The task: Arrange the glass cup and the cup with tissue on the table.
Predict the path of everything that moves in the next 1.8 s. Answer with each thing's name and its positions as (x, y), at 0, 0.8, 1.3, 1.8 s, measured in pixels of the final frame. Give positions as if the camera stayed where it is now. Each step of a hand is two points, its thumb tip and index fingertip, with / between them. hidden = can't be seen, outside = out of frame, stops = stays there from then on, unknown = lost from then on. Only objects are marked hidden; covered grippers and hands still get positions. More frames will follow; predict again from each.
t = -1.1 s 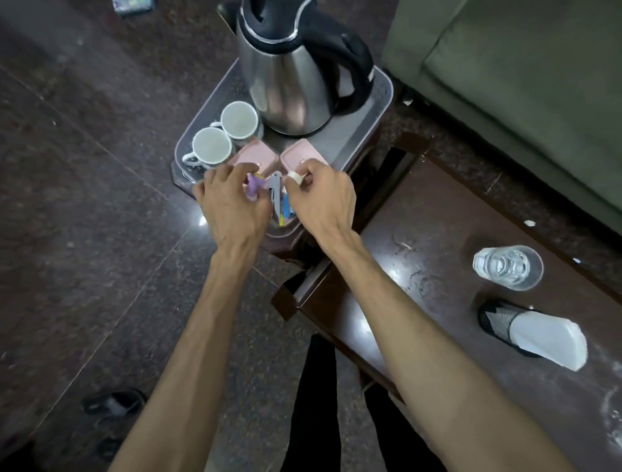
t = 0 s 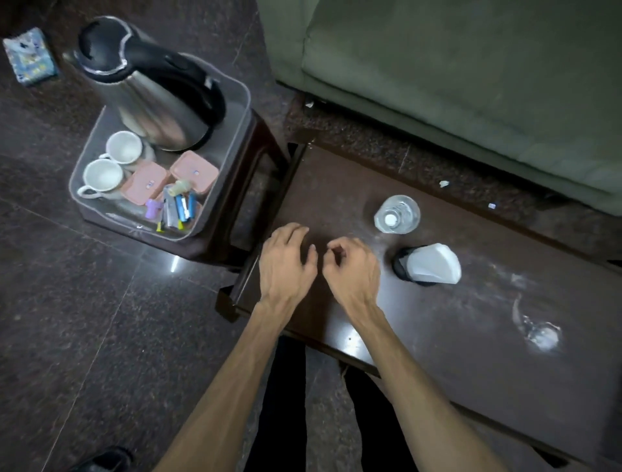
clear glass cup: (397, 215) (407, 219) (370, 253) (368, 252)
left hand: (311, 250)/(303, 230) (411, 241)/(400, 199) (379, 271)/(363, 235) (371, 273)/(361, 230)
right hand: (331, 254)/(328, 247) (412, 276)/(446, 253) (411, 283)/(444, 267) (404, 285)/(444, 268)

